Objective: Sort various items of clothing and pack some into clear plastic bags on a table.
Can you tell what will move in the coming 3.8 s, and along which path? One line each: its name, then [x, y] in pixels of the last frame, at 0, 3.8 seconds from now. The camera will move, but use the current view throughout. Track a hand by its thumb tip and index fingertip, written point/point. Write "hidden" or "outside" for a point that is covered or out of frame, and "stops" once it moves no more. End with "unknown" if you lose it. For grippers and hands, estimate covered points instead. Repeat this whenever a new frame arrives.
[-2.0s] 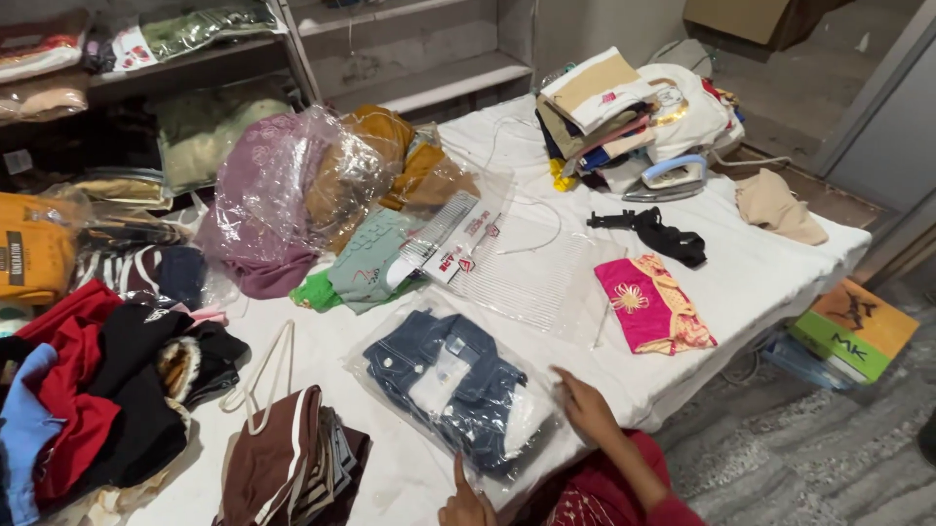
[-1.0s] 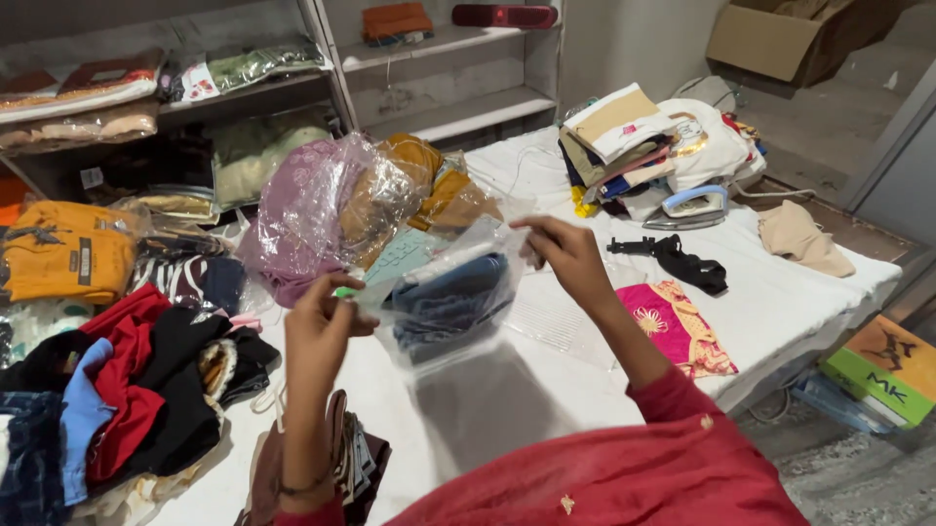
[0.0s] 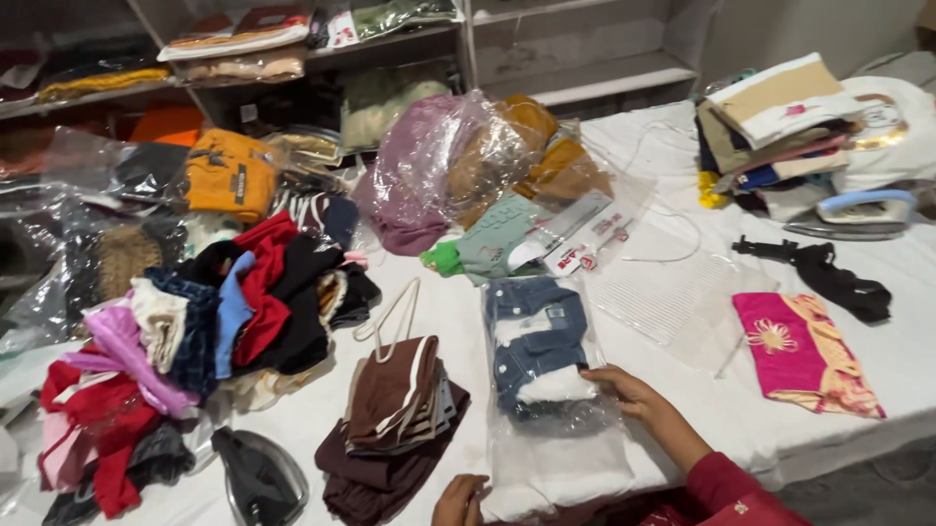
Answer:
blue and white garment in clear bag: [544, 355] [228, 250]
sage green sweatshirt: [497, 237] [541, 288]
left hand: [471, 498]/[485, 480] [445, 487]/[447, 464]
right hand: [583, 371]/[581, 373] [581, 147]/[543, 137]

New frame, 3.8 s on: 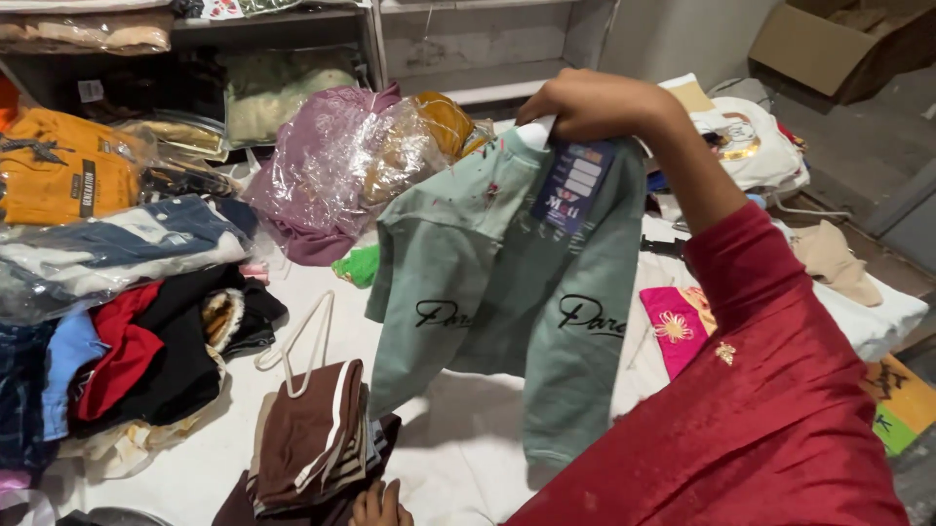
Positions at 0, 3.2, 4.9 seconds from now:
sage green sweatshirt: [512, 285] [546, 326] hidden
folded beige-white and navy tops: [690, 99] [690, 99] [662, 90]
left hand: [396, 501]/[396, 475] [531, 386]/[531, 368] unknown
right hand: [560, 135]/[518, 122] [586, 350]/[606, 316] [646, 127]/[652, 101]

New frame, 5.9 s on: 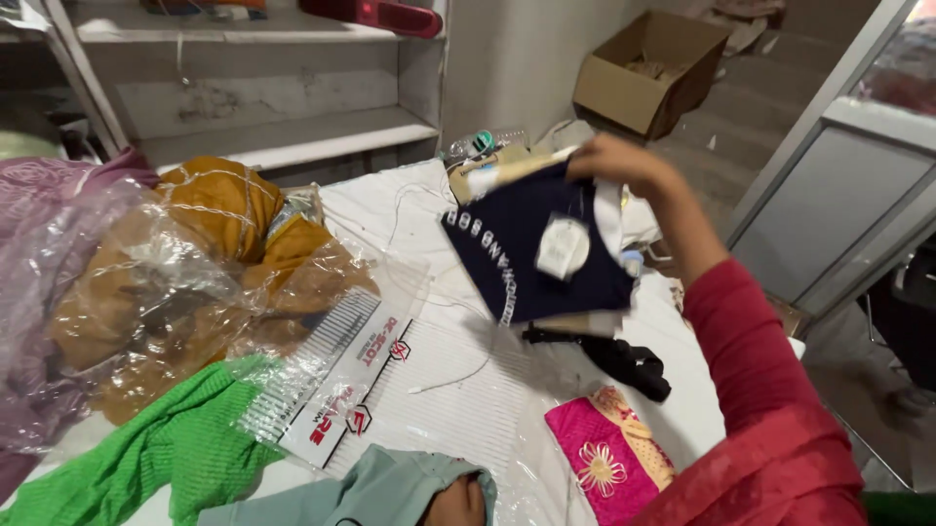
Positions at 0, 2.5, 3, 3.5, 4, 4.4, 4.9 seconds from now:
sage green sweatshirt: [366, 494] [359, 457] [368, 465] [363, 404] outside hidden hidden
folded beige-white and navy tops: [538, 248] [461, 430] stops
folded khaki printed shirt: [497, 172] [487, 358] [495, 382] stops
cream and blue printed shirt: hidden [500, 232] [500, 232] [489, 228] [504, 169] outside outside
blue shorts with striped waistband: hidden [485, 278] [485, 278] [476, 272] [480, 240] outside hidden
left hand: [470, 489]/[467, 471] [469, 505]/[461, 492] [466, 484]/[461, 462] [458, 483]/[451, 468] [454, 470]/[446, 473] outside outside
right hand: [568, 175]/[565, 177] [525, 384]/[500, 358] [535, 447]/[492, 400] [500, 269]/[548, 240] [534, 227]/[536, 208] outside outside

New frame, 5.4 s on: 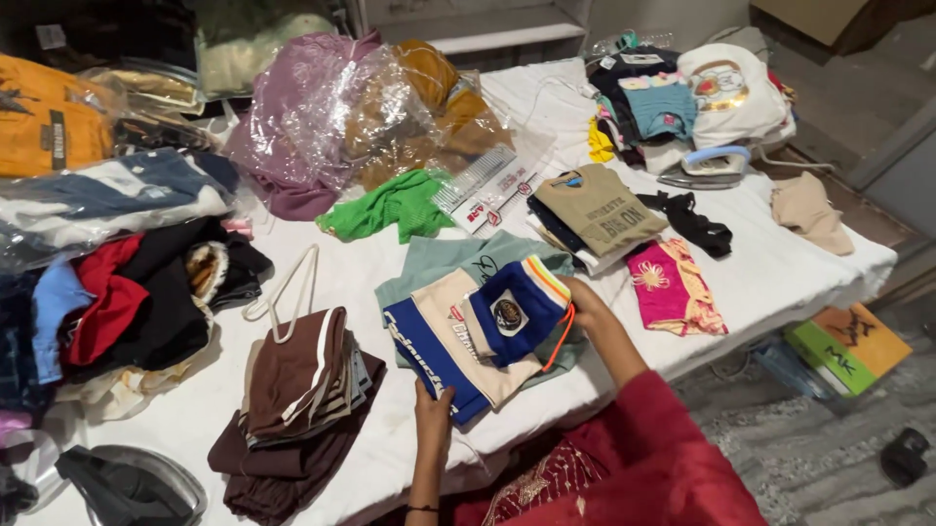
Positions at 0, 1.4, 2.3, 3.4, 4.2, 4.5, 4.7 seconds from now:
cream and blue printed shirt: [453, 339] [460, 344] [459, 359] stops
blue shorts with striped waistband: [519, 307] [551, 310] [546, 323] [622, 305] [510, 326] [507, 335] [503, 331]
left hand: [452, 388]/[436, 369] [539, 314]/[504, 288] [528, 360]/[515, 333] [541, 342]/[528, 301] [421, 396]/[396, 383] [426, 396]/[415, 386] [424, 396]/[410, 384]
right hand: [548, 277]/[536, 282] [573, 311]/[576, 297] [559, 313]/[567, 282] [647, 314]/[657, 289] [524, 340]/[540, 340] [519, 353]/[523, 350] [521, 351]/[518, 347]

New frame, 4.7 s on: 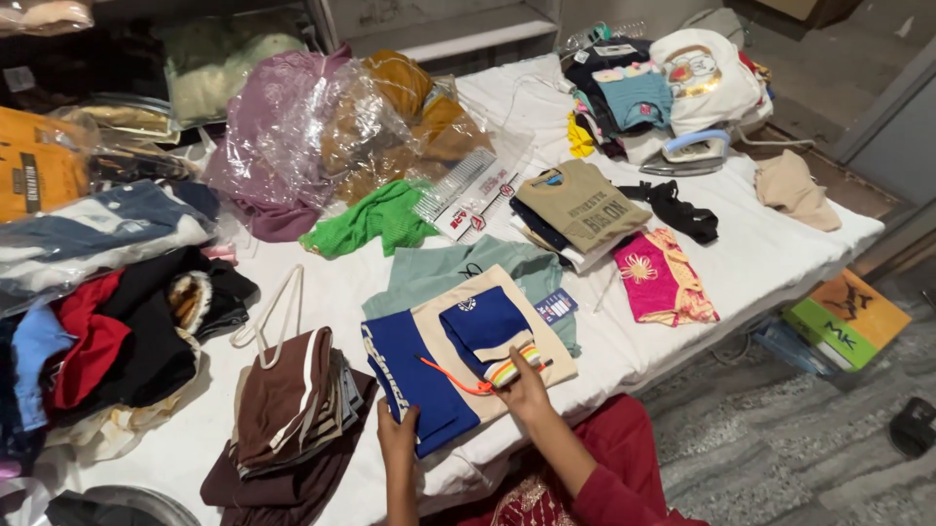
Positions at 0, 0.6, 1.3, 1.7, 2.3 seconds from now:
cream and blue printed shirt: [443, 365] [461, 371] [481, 348] [511, 334] [503, 344]
blue shorts with striped waistband: [488, 333] [493, 282] [502, 346] hidden hidden
left hand: [415, 405]/[402, 395] [419, 413]/[403, 403] [470, 369]/[447, 348] [528, 358]/[524, 337] [500, 359]/[459, 342]
right hand: [511, 351]/[509, 348] [513, 300]/[512, 298] [560, 378]/[566, 363] [554, 374]/[567, 347] [543, 351]/[547, 321]

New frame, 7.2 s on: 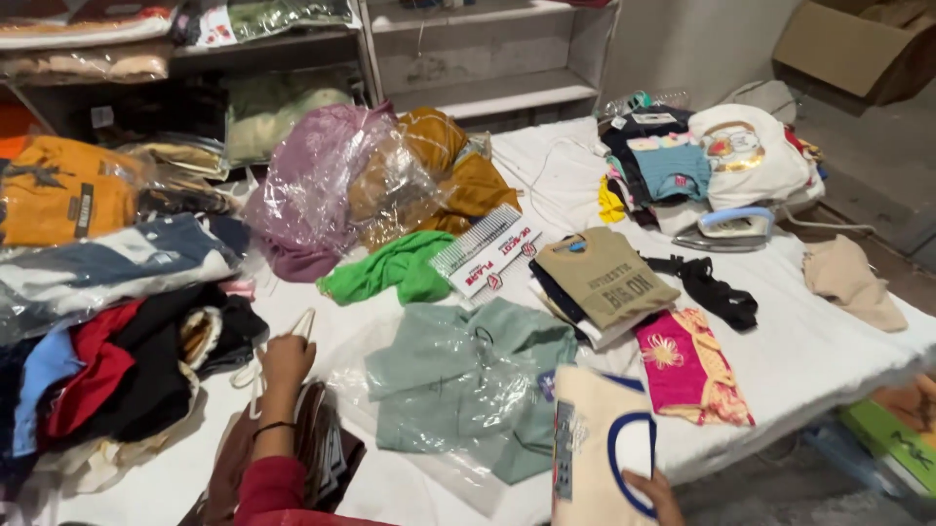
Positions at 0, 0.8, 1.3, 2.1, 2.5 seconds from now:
cream and blue printed shirt: hidden [578, 506] outside [491, 464] [493, 436]
clear plastic bag: [431, 402] [416, 388] [427, 384] [488, 378] [489, 374]
left hand: [322, 339]/[319, 349] [463, 458]/[463, 452] [455, 465]/[456, 435] [425, 443]/[397, 416] [438, 408]/[455, 405]

